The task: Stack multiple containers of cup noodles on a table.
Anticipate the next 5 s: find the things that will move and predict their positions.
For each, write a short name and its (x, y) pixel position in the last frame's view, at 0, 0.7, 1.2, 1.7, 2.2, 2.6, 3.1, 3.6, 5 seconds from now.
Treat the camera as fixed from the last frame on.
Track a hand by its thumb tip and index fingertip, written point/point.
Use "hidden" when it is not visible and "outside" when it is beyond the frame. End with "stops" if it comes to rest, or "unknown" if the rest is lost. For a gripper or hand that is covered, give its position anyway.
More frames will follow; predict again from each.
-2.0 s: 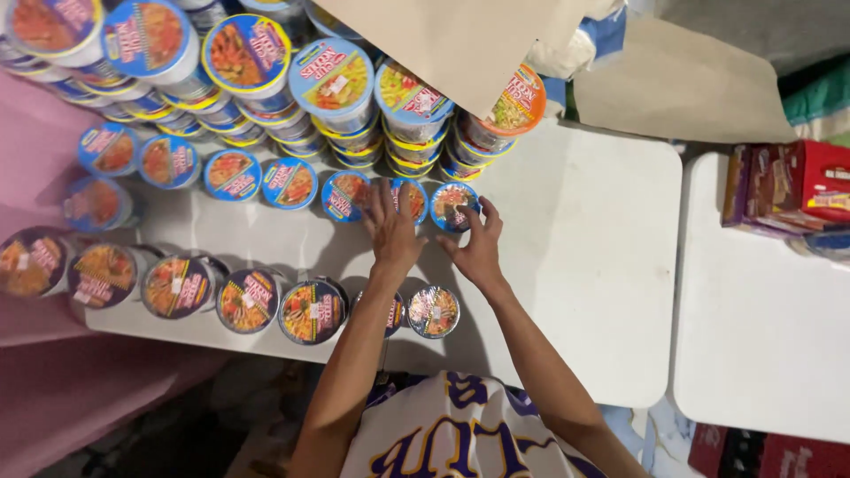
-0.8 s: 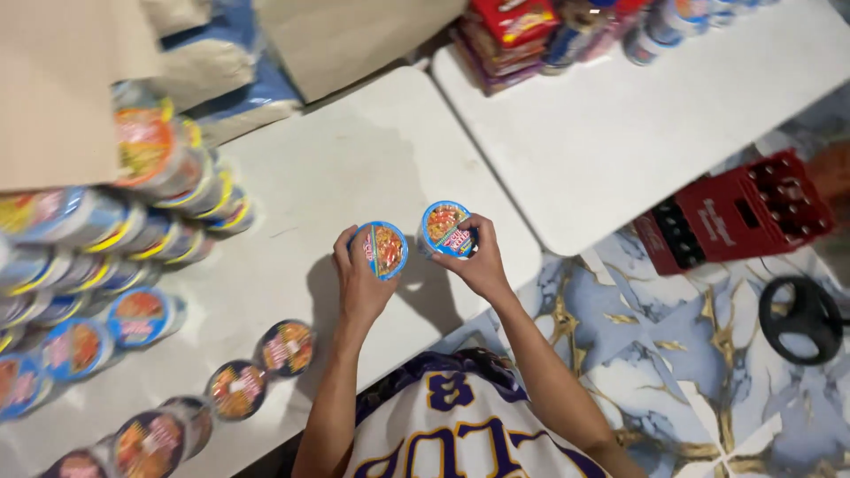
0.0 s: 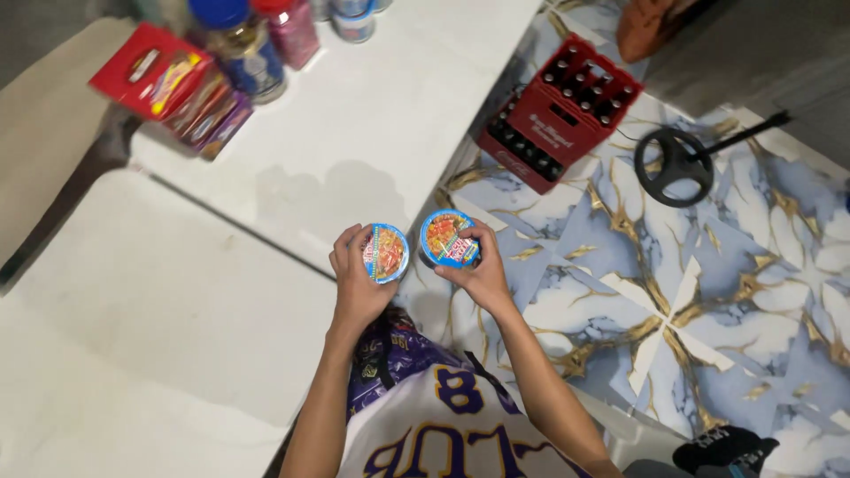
blue-lidded noodle cup: (381, 254) (509, 90) outside outside outside outside outside outside outside
blue-lidded noodle cup: (450, 239) (567, 113) outside outside outside outside stops
left hand: (392, 279)/(368, 229) (505, 134)/(488, 79) (499, 45)/outside (452, 0)/outside (442, 3)/outside outside outside outside (444, 181)/(410, 206)
right hand: (437, 270)/(462, 235) (546, 153)/(567, 121) (530, 32)/outside outside outside outside outside outside (415, 143)/(395, 139)

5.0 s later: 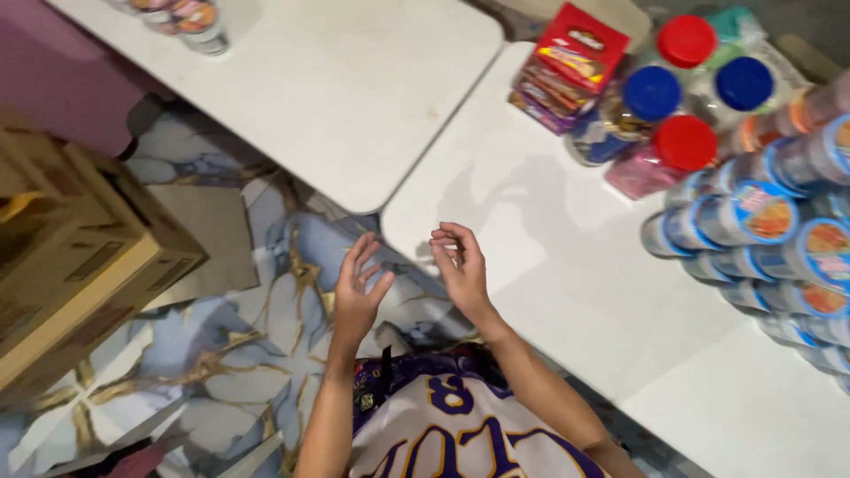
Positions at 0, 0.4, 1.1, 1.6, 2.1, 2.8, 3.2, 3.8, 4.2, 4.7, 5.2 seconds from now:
blue-lidded noodle cup: hidden hidden outside outside outside outside outside outside outside (166, 135) (312, 317)
blue-lidded noodle cup: hidden hidden outside outside outside outside outside outside outside (180, 220) (283, 399)
left hand: (391, 275)/(366, 236) (213, 261)/(188, 224) (82, 159)/(55, 137) outside outside (158, 4)/outside outside outside (155, 22)/outside (201, 194)/(281, 162) (309, 327)/(385, 310)
right hand: (435, 247)/(440, 226) (290, 207)/(294, 189) (159, 74)/(158, 63) outside outside (172, 15)/outside (158, 9)/outside outside (153, 44)/(244, 48) (192, 231)/(267, 283) (274, 375)/(335, 441)

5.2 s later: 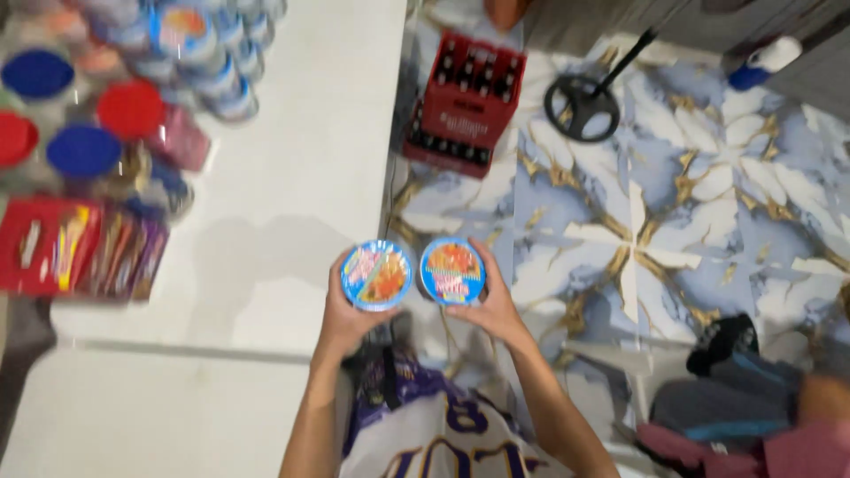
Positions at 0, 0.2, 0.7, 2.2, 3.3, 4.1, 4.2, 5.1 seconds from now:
blue-lidded noodle cup: (377, 275) (400, 189) (469, 51) outside outside outside outside outside
blue-lidded noodle cup: (453, 272) (479, 196) (521, 51) outside outside stops
left hand: (399, 308)/(356, 251) (414, 243)/(375, 193) (461, 128)/(426, 90) (352, 9)/(299, 21) outside outside outside (358, 83)/(331, 100)
right hand: (448, 311)/(471, 241) (470, 245)/(490, 186) (500, 117)/(520, 67) outside outside outside outside (317, 58)/(309, 56)

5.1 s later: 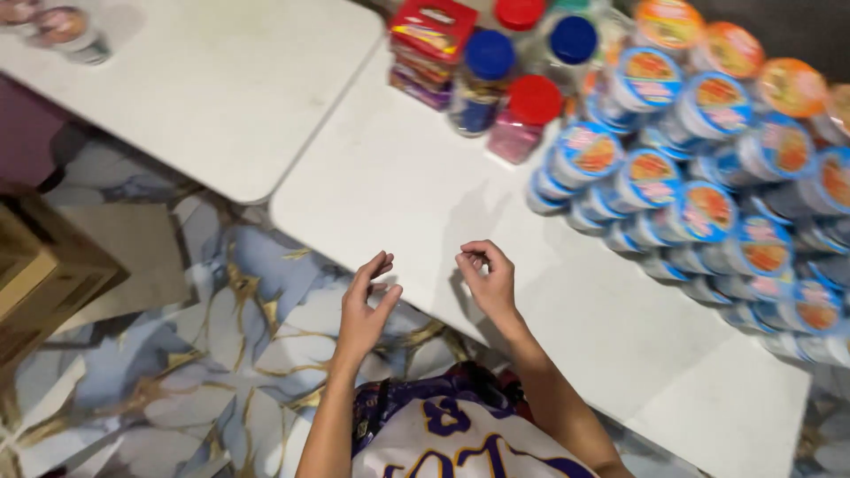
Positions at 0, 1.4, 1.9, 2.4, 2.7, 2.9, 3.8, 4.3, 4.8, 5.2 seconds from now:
left hand: (399, 288)/(383, 252) outside outside outside outside outside outside outside outside outside
right hand: (459, 257)/(463, 250) (59, 125)/(59, 116) (31, 76)/(33, 68) (41, 44)/(43, 37) (22, 31)/(25, 24) (15, 29)/(21, 25) (1, 8)/outside outside outside (32, 25)/outside

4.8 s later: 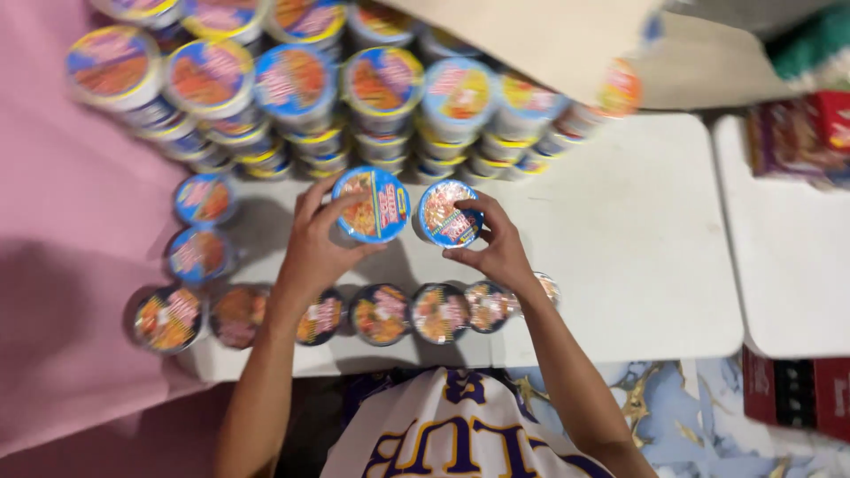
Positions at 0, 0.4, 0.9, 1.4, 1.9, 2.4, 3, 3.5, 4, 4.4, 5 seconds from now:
blue-lidded noodle cup: (369, 204) (551, 236) (738, 339) outside outside outside outside outside outside outside outside
blue-lidded noodle cup: (450, 214) (602, 249) (752, 376) outside outside outside outside outside outside outside outside
left hand: (382, 250)/(364, 197) (487, 275)/(493, 222) (623, 348)/(646, 308) (760, 428)/(792, 397) outside outside outside outside outside outside outside
right hand: (446, 254)/(457, 204) (538, 280)/(571, 239) (646, 374)/(695, 359) outside outside outside outside outside outside outside outside

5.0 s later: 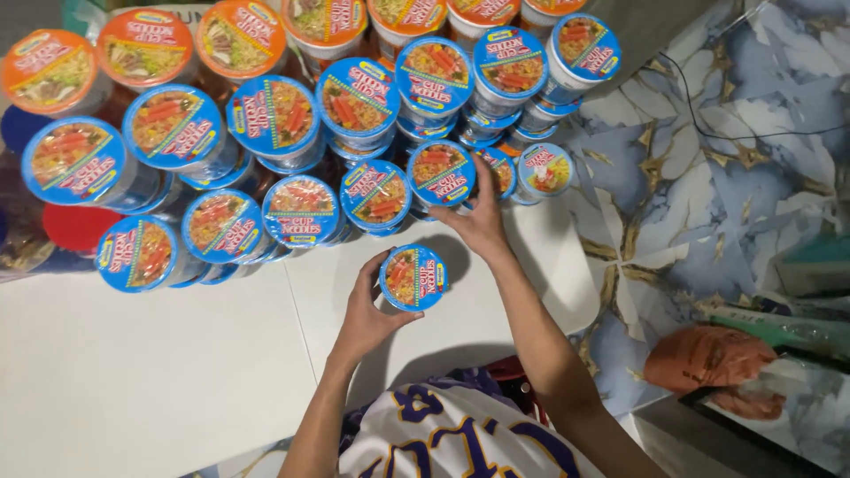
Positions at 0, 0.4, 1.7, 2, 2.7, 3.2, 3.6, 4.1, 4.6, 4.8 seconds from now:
blue-lidded noodle cup: (413, 278) (478, 255) (506, 162) (506, 155) (499, 139) (499, 139) (499, 139) hidden hidden hidden
left hand: (423, 318)/(388, 252) (480, 297)/(454, 226) (507, 249)/(479, 190) (502, 255)/(479, 197) (467, 275)/(440, 219) (320, 352)/(293, 315) outside outside outside outside
right hand: (432, 212)/(473, 154) (501, 281)/(497, 230) (485, 198)/(533, 156) (486, 190)/(534, 152) (479, 217)/(526, 194) (358, 305)/(366, 276) (179, 432)/(173, 403) outside outside outside

